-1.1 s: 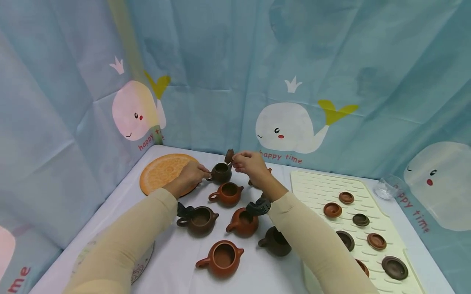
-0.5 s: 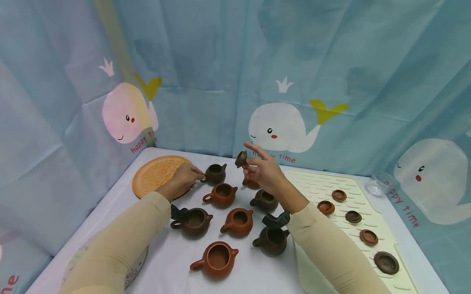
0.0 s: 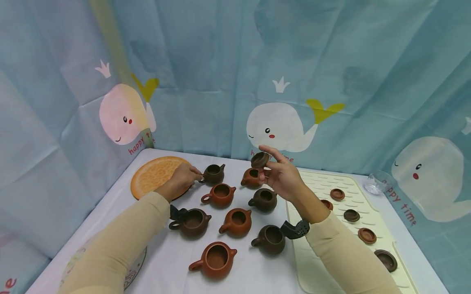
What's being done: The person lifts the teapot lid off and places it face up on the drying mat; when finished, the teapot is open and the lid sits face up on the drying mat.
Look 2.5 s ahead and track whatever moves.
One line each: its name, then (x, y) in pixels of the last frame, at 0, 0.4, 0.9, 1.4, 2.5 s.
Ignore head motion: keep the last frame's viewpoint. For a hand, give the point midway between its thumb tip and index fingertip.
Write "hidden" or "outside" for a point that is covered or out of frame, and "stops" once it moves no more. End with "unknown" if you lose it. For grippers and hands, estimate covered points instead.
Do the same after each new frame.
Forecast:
dark brown teapot lid: (260, 160) (277, 158) (299, 160) (317, 169) (311, 190)
right hand: (259, 154) (276, 156) (294, 159) (310, 168) (306, 191)

